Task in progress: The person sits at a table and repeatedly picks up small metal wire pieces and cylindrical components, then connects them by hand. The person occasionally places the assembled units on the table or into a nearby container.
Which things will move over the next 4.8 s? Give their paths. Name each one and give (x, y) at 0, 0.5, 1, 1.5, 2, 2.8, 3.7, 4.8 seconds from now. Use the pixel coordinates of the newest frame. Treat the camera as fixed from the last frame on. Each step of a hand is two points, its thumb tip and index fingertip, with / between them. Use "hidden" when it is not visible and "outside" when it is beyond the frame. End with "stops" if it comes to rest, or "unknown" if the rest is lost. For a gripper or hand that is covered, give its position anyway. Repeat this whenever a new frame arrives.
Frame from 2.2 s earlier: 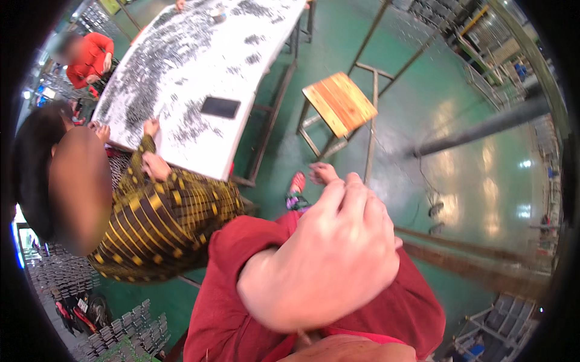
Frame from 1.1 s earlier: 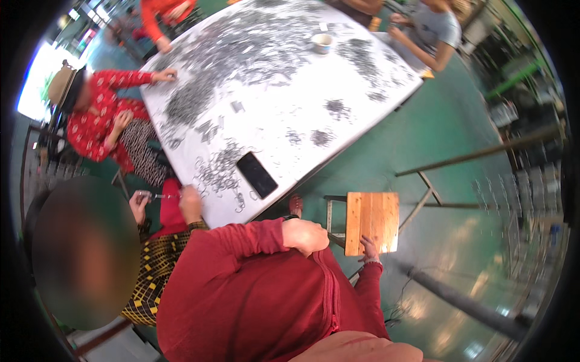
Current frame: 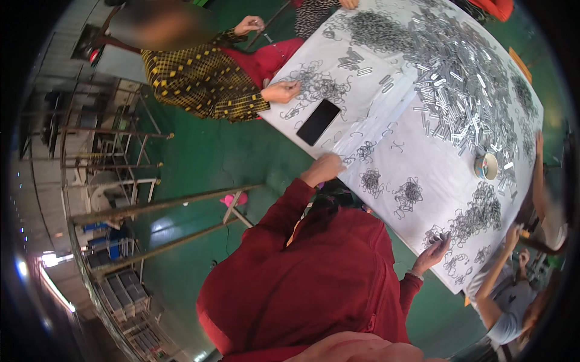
large clump of wire hooks: hidden hidden hidden hidden hidden hidden (369, 13) (397, 24)
left hand: (341, 167)/(335, 162) (350, 134)/(340, 118) (373, 81)/(368, 73) (391, 35)/(377, 13) (385, 34)/(383, 18) (375, 6)/outside (367, 3)/outside (393, 19)/(398, 7)
right hand: (441, 242)/(449, 234) (461, 226)/(468, 215) (462, 229)/(467, 218) (452, 239)/(459, 232) (421, 247)/(423, 240) (401, 107)/(391, 92) (395, 110)/(396, 97) (418, 131)/(416, 115)

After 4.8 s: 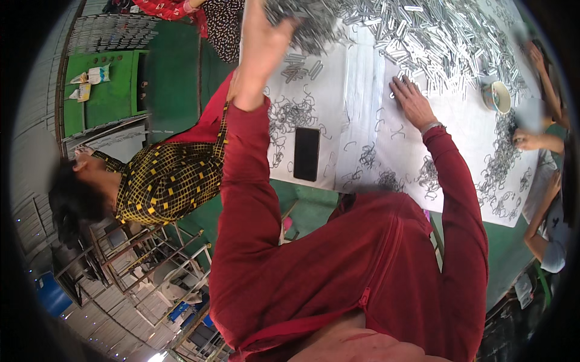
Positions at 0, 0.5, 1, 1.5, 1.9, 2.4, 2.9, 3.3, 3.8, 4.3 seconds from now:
large clump of wire hooks: (304, 20) (355, 103) (348, 105) stops
handful of long metal links: hidden hidden hidden hidden hidden (449, 64) (456, 99) (450, 122) stops
left hand: (293, 17)/outside (352, 111)/(350, 91) (350, 139)/(347, 137) (343, 144)/(340, 142) (346, 133)/(346, 127) (418, 144)/(416, 140) (381, 185)/(378, 182) (366, 214)/(364, 209) (366, 224)/(367, 220) (346, 193)/(344, 187)
right hand: (404, 98)/(392, 82) (446, 156)/(452, 132) (464, 177)/(464, 162) (475, 187)/(474, 174) (455, 139)/(455, 124) (428, 57)/(443, 43) (446, 96)/(444, 89) (451, 113)/(448, 106) (439, 110)/(439, 104) (460, 125)/(458, 119)

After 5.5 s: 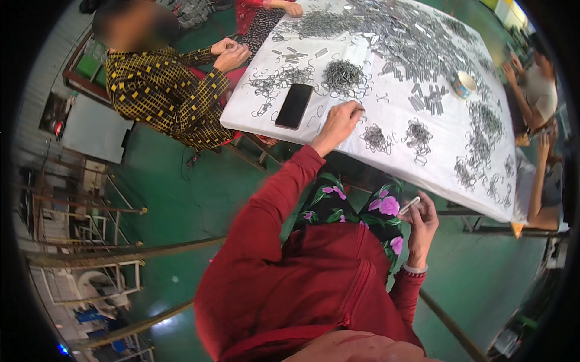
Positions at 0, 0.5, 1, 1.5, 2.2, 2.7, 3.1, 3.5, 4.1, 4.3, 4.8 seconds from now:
chain of metal links and hooks: (409, 205) (399, 196) (401, 167) (398, 173) (397, 180) (408, 166) (405, 165) (402, 168) (401, 158) (399, 161) (390, 168)
left hand: (361, 114)/(360, 110) (394, 155)/(395, 158) (396, 169)/(394, 165) (392, 173)/(393, 170) (398, 187)/(395, 180) (402, 177)/(397, 169) (346, 108)/(343, 106) (338, 97)/(337, 95) (397, 151)/(400, 149) (399, 154)/(400, 152) (395, 171)/(396, 169)
right hand: (413, 206)/(418, 192) (401, 197)/(403, 187) (399, 177)/(403, 164) (415, 173)/(422, 157) (438, 116)/(440, 108) (411, 169)/(420, 156) (403, 171)/(408, 162) (401, 175)/(407, 167) (401, 167)/(409, 151) (400, 169)/(409, 151) (421, 115)/(421, 112)

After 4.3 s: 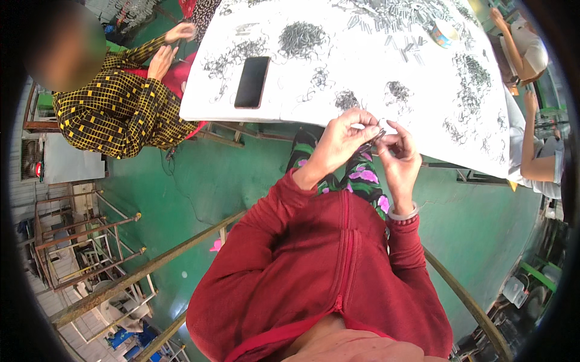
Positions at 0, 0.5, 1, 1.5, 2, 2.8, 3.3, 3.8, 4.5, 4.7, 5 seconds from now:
chain of metal links and hooks: (376, 136) (366, 146) (361, 145) (383, 132) (378, 141) (376, 142) (375, 135) (367, 141) (393, 138) (392, 140) (383, 143)
left hand: (374, 130)/(376, 126) (373, 149)/(374, 145) (368, 149)/(367, 144) (374, 144)/(372, 137) (308, 64)/(304, 66) (365, 124)/(368, 118) (373, 133)/(373, 129) (364, 141)/(364, 141) (381, 149)/(379, 143) (380, 152)/(378, 144) (348, 120)/(349, 106)
right hand: (378, 143)/(387, 121) (398, 73)/(398, 69) (392, 80)/(390, 72) (387, 134)/(394, 124) (381, 145)/(387, 135) (381, 146)/(386, 136) (374, 146)/(385, 129) (412, 57)/(412, 57) (399, 138)/(403, 123) (396, 142)/(403, 126) (382, 150)/(387, 134)

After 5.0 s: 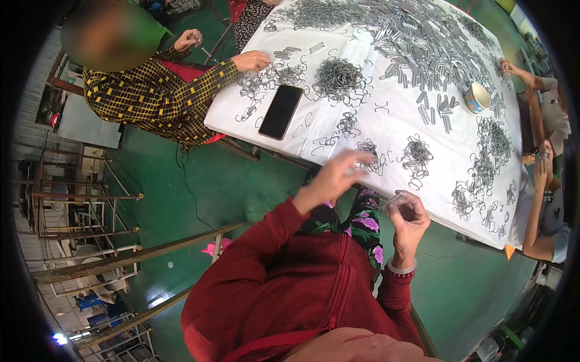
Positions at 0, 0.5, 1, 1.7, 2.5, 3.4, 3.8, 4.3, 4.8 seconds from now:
chain of metal links and hooks: (391, 201) (391, 203) (387, 208) (388, 204) (389, 205) (378, 210) (379, 211) (383, 208) (386, 213)
left hand: (365, 170)/(369, 158) (339, 116)/(352, 114) (353, 104)/(354, 101) (381, 206)/(382, 202) (384, 205)/(384, 200) (374, 211)/(374, 208) (373, 213)/(374, 209) (378, 209)/(376, 206) (383, 217)/(382, 212)
right hand: (389, 206)/(397, 193) (389, 211)/(395, 199) (384, 215)/(391, 202) (381, 211)/(396, 194) (381, 213)/(402, 197) (429, 187)/(430, 185) (435, 179)/(437, 171) (454, 165)/(457, 156) (445, 123)/(449, 122)

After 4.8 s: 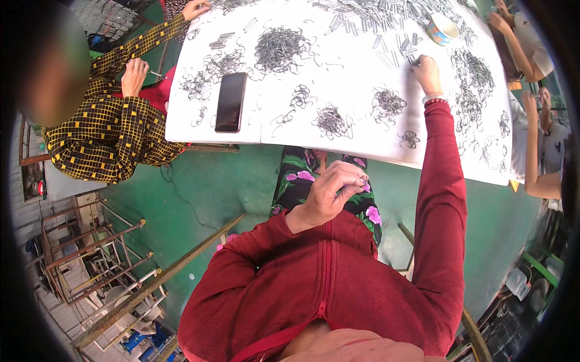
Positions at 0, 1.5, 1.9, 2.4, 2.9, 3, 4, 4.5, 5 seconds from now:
chain of metal links and hooks: (362, 182) (366, 165) (360, 168) (355, 167) (351, 165) (351, 165) (359, 169) (369, 164) (374, 159)
left hand: (360, 186)/(357, 183) (287, 77)/(282, 75) (271, 80)/(274, 75) (345, 167)/(347, 160) (340, 152)/(349, 151) (341, 152)/(349, 153) (355, 174)/(354, 174) (366, 170)/(367, 166) (360, 172)/(361, 159)
right hand: (413, 64)/(418, 62) (367, 171)/(373, 162) (362, 174)/(368, 167) (353, 178)/(367, 151) (356, 177)/(374, 147) (355, 178)/(374, 148) (396, 59)/(399, 59) (389, 132)/(395, 121) (375, 162)/(386, 157)

